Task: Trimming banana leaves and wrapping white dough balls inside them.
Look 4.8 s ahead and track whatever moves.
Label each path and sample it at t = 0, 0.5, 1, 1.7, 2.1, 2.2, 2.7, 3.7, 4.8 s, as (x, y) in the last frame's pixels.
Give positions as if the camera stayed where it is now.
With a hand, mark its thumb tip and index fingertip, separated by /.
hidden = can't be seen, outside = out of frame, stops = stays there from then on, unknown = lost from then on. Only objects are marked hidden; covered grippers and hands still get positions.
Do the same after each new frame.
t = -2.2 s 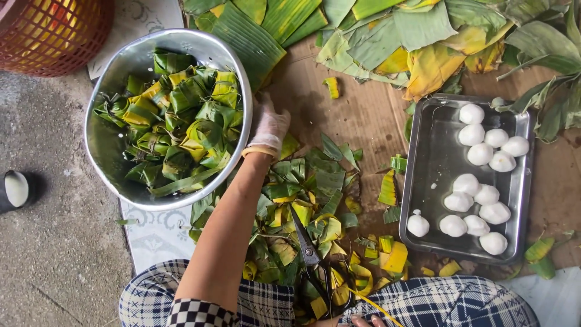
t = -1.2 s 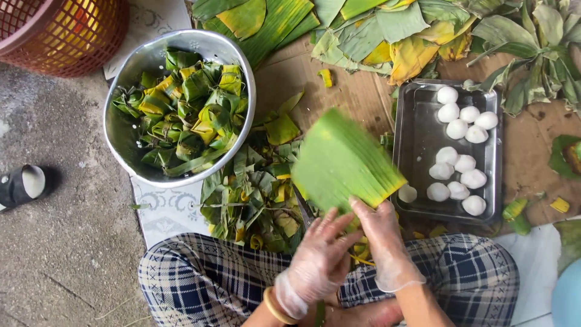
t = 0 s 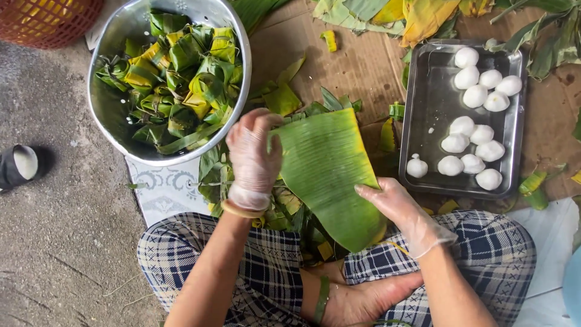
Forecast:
square banana leaf piece with yellow edge: (327, 173) (337, 154) (316, 146) (335, 113) (322, 105) (321, 103) (312, 121) (320, 113) (320, 99)
small rounded banana leaf piece: hidden (366, 211) (397, 197) (376, 212) (376, 211) (377, 211) (375, 212) (379, 111) (315, 149)
left hand: (275, 136)/(285, 126) (331, 161)/(337, 131) (341, 203)/(348, 152) (289, 136)/(304, 121) (319, 160)/(327, 136) (324, 143)/(326, 133) (293, 100)/(273, 54) (286, 104)/(291, 88) (306, 136)/(309, 130)
right hand: (359, 190)/(355, 193) (384, 180)/(373, 176) (430, 202)/(422, 178) (410, 202)/(396, 192) (407, 203)/(394, 192) (408, 203)/(394, 193) (406, 203)/(393, 195) (405, 140)/(403, 118) (336, 227)/(328, 196)

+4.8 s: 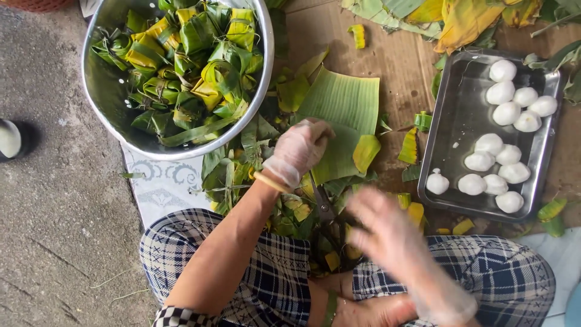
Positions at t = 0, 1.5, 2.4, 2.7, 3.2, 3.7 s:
small rounded banana leaf piece: (334, 154) (318, 126) (318, 150) stops
small yellow-green leaf scrap: (365, 153) (359, 296) hidden hidden hidden hidden
left hand: (326, 140)/(329, 133) (300, 123)/(290, 106) (323, 53)/(323, 25) (292, 1)/outside outside outside
right hand: (352, 242)/(346, 209) (377, 300)/(357, 254) (351, 278)/(343, 255) (338, 283)/(330, 266) (347, 276)/(337, 257) (350, 262)/(345, 246)

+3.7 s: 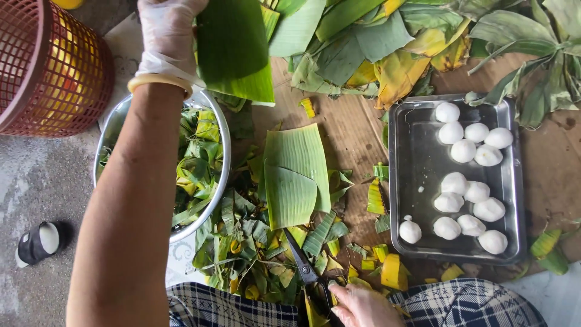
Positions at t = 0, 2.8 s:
broad ribbed green banana leaf: (234, 50) (257, 68)
left hand: outside (372, 88)/(377, 89)

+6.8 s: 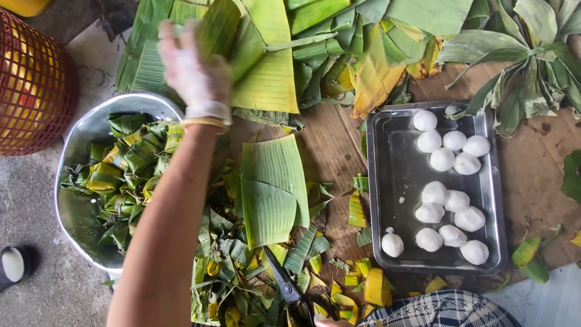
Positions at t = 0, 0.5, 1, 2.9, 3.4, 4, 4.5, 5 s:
square banana leaf piece with yellow edge: (275, 170) (275, 170) (275, 170) (275, 170) (260, 174) (281, 159) (337, 235) (305, 227)
small rounded banana leaf piece: (268, 213) (268, 213) (268, 213) (268, 213) (268, 213) (268, 195) (318, 282) (321, 304)
bunch of green and yellow banana leaves: (250, 55) (285, 53) (238, 92) stops
green and yellow banana leaf piece: hidden hidden (164, 93) (251, 297) stops
left hand: (212, 63)/(204, 26) (272, 20)/(270, 1) (171, 105)/(118, 55) (245, 192)/(262, 168) (247, 255)/(236, 196) (248, 188)/(245, 168) (270, 225)/(280, 214) (272, 221)/(271, 197)

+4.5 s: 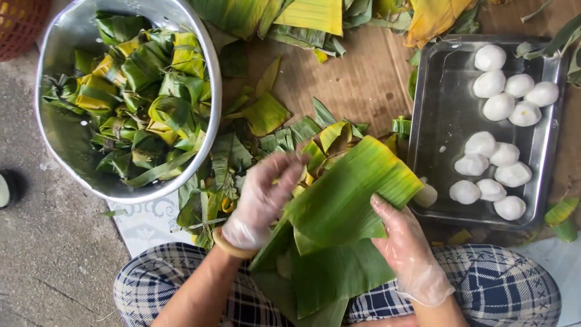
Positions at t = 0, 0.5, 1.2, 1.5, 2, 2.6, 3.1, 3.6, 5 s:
square banana leaf piece with yellow edge: (354, 193) (323, 183) (303, 167) (304, 148) (300, 168) (330, 175) (330, 179) (452, 145) (312, 137)
small rounded banana leaf piece: (331, 236) (332, 258) (280, 289) (316, 178) (302, 196) (322, 198) (330, 203) (435, 165) (297, 141)
long dark green banana leaf piece: (340, 277) (340, 277) (340, 277) (340, 277) (340, 277) (340, 277) (340, 277) (340, 277) (327, 244)
left hand: (300, 172)/(308, 163) (293, 171)/(292, 147) (277, 158)/(277, 133) (281, 158)/(282, 139) (291, 196)/(294, 164) (297, 194)/(300, 145) (311, 197)/(305, 184) (288, 195)/(289, 186) (258, 199)/(264, 186)
right hand: (377, 203)/(367, 190) (352, 228)/(350, 199) (346, 293)/(329, 264) (320, 214)/(329, 184) (347, 188)/(386, 150) (346, 199)/(357, 177) (346, 196)/(353, 177) (480, 186)/(509, 187) (379, 223)/(378, 218)

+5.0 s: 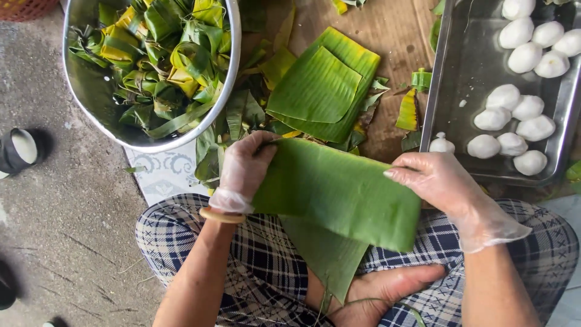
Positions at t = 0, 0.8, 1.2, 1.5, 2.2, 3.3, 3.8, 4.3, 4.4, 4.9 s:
small rounded banana leaf piece: (316, 88) (316, 88) (316, 88) (316, 88) (328, 82) (336, 10) (362, 125) hidden hidden hidden
long dark green banana leaf piece: (340, 193) (341, 188) (336, 193) (372, 214) (393, 217) stops
green squarish banana leaf piece: hidden hidden hidden (268, 145) (344, 162) (341, 166) (372, 174) (356, 222) (363, 243) (505, 216)
left hand: (272, 152)/(279, 138) (285, 162)/(285, 145) (287, 157)/(286, 148) (242, 137)/(243, 128) (310, 99)/(296, 75) (324, 49)/(323, 34) (325, 179)/(348, 137) (336, 219)/(342, 195) (335, 247)/(345, 218) (280, 150)/(249, 104)
right hand: (393, 177)/(392, 174) (359, 168)/(358, 162) (352, 174)/(348, 160) (378, 171)/(369, 175) (374, 156)/(380, 142) (368, 161)/(370, 147) (393, 153)/(389, 133) (383, 230)/(358, 193) (385, 261)/(366, 225) (512, 239)/(518, 238)

